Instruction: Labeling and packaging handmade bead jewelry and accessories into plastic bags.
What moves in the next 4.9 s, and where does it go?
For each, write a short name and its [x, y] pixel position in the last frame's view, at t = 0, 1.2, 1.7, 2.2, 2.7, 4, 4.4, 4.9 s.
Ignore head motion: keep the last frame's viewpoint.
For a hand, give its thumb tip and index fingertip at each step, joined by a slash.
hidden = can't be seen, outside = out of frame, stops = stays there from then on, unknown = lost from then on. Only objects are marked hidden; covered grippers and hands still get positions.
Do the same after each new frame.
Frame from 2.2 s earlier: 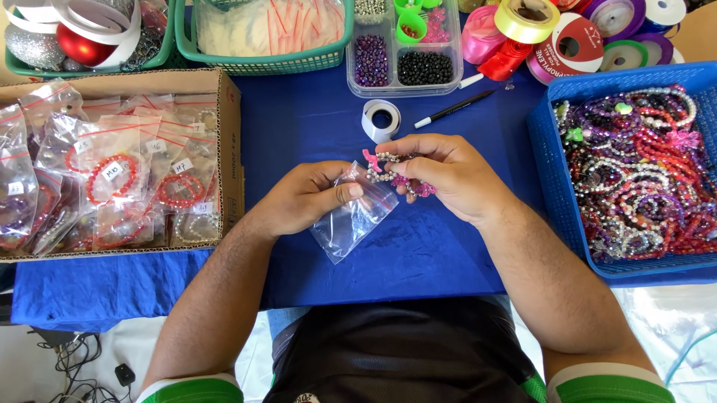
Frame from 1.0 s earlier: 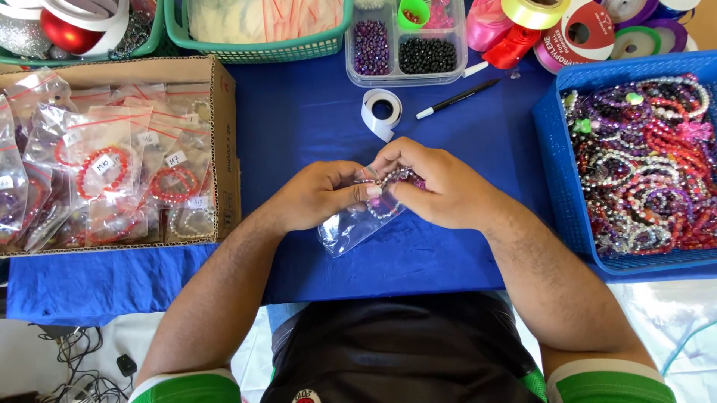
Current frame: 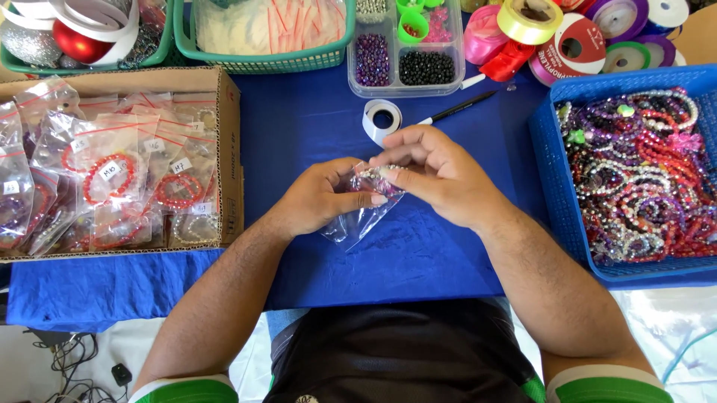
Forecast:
pink and silver bead bracelet: [379, 181] [377, 196] [368, 198] [361, 201] [365, 200] [372, 193] [384, 203] [379, 206]
small clear zip bag: [361, 210] [366, 207] [366, 199] [364, 192] [366, 189] [372, 184] [386, 194] [381, 197]
left hand: [376, 202]/[380, 184] [377, 195]/[387, 181] [374, 190]/[385, 172] [367, 178]/[376, 158] [366, 171]/[374, 160] [351, 156]/[361, 163] [363, 163]/[380, 164] [362, 166]/[372, 169]
right hand: [395, 174]/[388, 145] [399, 170]/[386, 149] [386, 174]/[388, 158] [386, 182]/[377, 164] [383, 182]/[386, 174] [393, 159]/[397, 166] [385, 168]/[387, 169] [381, 176]/[381, 168]

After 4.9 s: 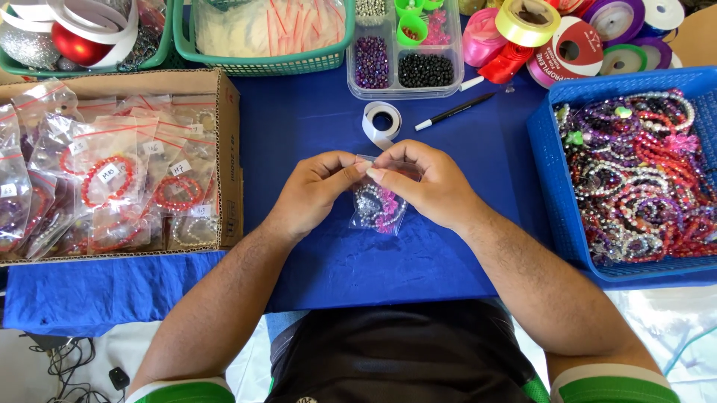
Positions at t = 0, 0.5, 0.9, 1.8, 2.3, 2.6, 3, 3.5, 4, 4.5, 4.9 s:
pink and silver bead bracelet: [378, 206] [377, 206] [369, 196] [357, 184] [307, 147] [270, 123] [248, 114] [240, 112] [239, 109] [258, 121] [258, 121]
small clear zip bag: [379, 197] [378, 199] [371, 187] [360, 173] [311, 137] [272, 115] [251, 107] [243, 107] [247, 101] [259, 114] [259, 114]
left hand: [360, 167]/[370, 169] [360, 163]/[371, 168] [353, 151]/[361, 157] [331, 140]/[342, 143] [399, 278]/[365, 273] [390, 265]/[372, 260] [389, 259]/[371, 256] [386, 258]/[369, 255] [384, 257]/[369, 250] [385, 237]/[377, 225] [380, 224]/[374, 213]
right hand: [379, 176]/[379, 169] [377, 171]/[381, 172] [383, 162]/[387, 166] [373, 191]/[381, 144] [319, 138]/[334, 100] [274, 111]/[274, 100] [258, 130]/[252, 95] [251, 130]/[241, 95] [250, 136]/[234, 96] [345, 73]/[342, 38] [635, 114]/[624, 94]

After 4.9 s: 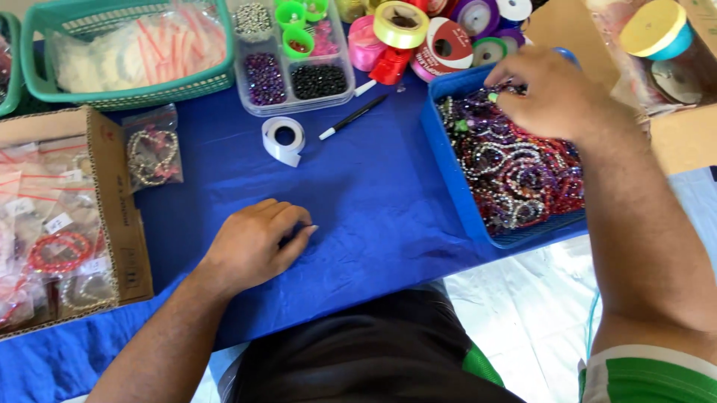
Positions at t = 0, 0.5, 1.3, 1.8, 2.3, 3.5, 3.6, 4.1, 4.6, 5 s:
purple bracelet with green charm: [488, 101] [502, 83] [303, 208] [288, 210] [294, 214] [298, 209] stops
small clear zip bag: hidden hidden hidden hidden hidden [287, 195] [284, 200] [270, 217] [274, 235] [282, 224]
left hand: [311, 236]/[303, 226] [307, 230]/[301, 224] [292, 222]/[293, 190] [286, 214]/[269, 191] [160, 60]/[137, 56] [292, 183]/[279, 152] [292, 190]/[278, 155] [284, 195]/[280, 169] [283, 201]/[296, 184] [314, 235]/[283, 179]
right hand: [504, 99]/[493, 84] [509, 88]/[508, 71] [306, 216]/[306, 203] [291, 203]/[301, 195] [293, 202]/[306, 192] [333, 174]/[309, 168] [320, 182]/[306, 174] [301, 206]/[302, 198] [302, 207]/[282, 187] [296, 197]/[284, 184]

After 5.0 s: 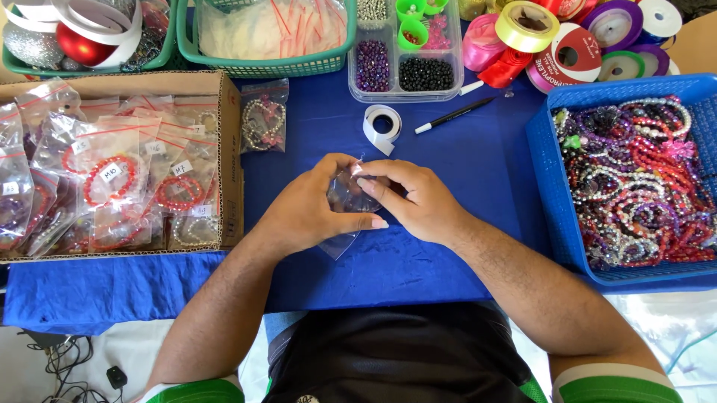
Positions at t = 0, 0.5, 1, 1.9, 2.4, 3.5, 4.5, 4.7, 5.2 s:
purple bracelet with green charm: [365, 197] [365, 197] [375, 193] [379, 181] [365, 206] [376, 203] [370, 210] [376, 210] [377, 210]
small clear zip bag: [348, 210] [344, 204] [338, 194] [369, 203] [369, 193] [377, 173] [374, 190] stops
left hand: [378, 228]/[358, 167] [364, 193]/[343, 175] [353, 184]/[333, 160] [380, 202]/[377, 175] [369, 179]/[367, 165] [372, 191]/[373, 173] [348, 155]/[356, 160] [356, 159]/[369, 163] [359, 160]/[369, 166]
right hand: [367, 186]/[358, 172] [380, 172]/[371, 156] [383, 196]/[390, 178] [383, 183]/[390, 170] [385, 179]/[389, 153] [394, 158]/[393, 162] [386, 167]/[382, 168] stops

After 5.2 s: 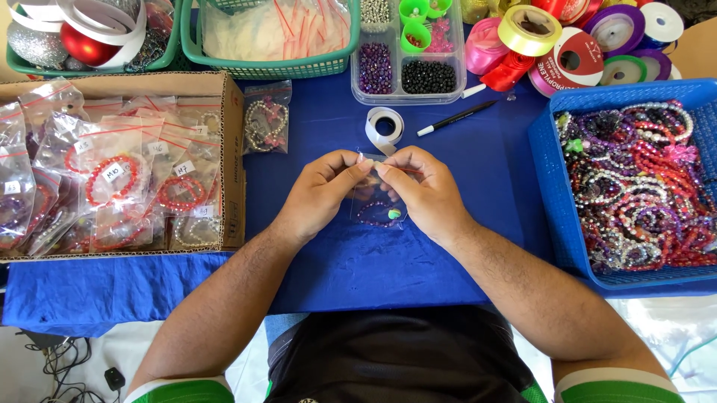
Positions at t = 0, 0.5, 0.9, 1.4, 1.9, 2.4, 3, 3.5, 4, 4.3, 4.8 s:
purple bracelet with green charm: [379, 214] [377, 218] [374, 217] [364, 209] [362, 200] [290, 150] [258, 145] [248, 131] [261, 133] stops
small clear zip bag: [380, 193] [378, 198] [375, 192] [364, 183] [360, 175] [289, 119] [256, 129] [253, 118] [262, 120] stops
left hand: [360, 164]/[370, 170] [366, 170]/[367, 171] [356, 163]/[361, 168] [343, 154]/[347, 159] [332, 144]/[338, 146] [387, 236]/[376, 223] [384, 241]/[384, 202] [385, 241]/[387, 200] [384, 240]/[385, 202] [383, 234]/[374, 223] [380, 221]/[370, 211]
right hand: [383, 171]/[382, 172] [377, 172]/[373, 171] [381, 171]/[378, 172] [400, 160]/[379, 166] [376, 183]/[372, 167] [297, 130]/[310, 96] [267, 164]/[251, 122] [248, 148]/[247, 113] [245, 135]/[234, 91] [322, 130]/[323, 94] [612, 131]/[608, 111]

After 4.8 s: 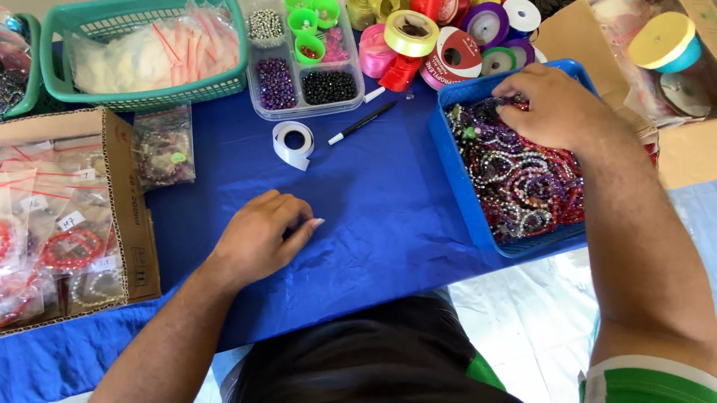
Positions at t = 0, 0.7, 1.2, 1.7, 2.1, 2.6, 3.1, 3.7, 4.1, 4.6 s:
black bead bracelet: [491, 112] [479, 88] [306, 194] [297, 202] [295, 210] [293, 206] [297, 202] [289, 207] stops
small clear zip bag: hidden hidden hidden hidden hidden hidden [175, 34] [312, 189] [285, 213] [286, 210]
left hand: [317, 230]/[305, 222] [317, 223]/[307, 211] [291, 209]/[301, 184] [302, 214]/[281, 183] [283, 193]/[264, 174] [191, 63]/[161, 38] [163, 36]/[160, 34] [276, 148]/[282, 156] [286, 193]/[271, 193] [277, 185]/[272, 177]
right hand: [505, 112]/[499, 95] [506, 89]/[510, 79] [310, 194]/[311, 184] [303, 203]/[308, 195] [306, 211]/[322, 203] [305, 206]/[320, 196] [307, 197]/[321, 191] [346, 163]/[335, 146] [306, 200]/[299, 176] [308, 193]/[321, 193]

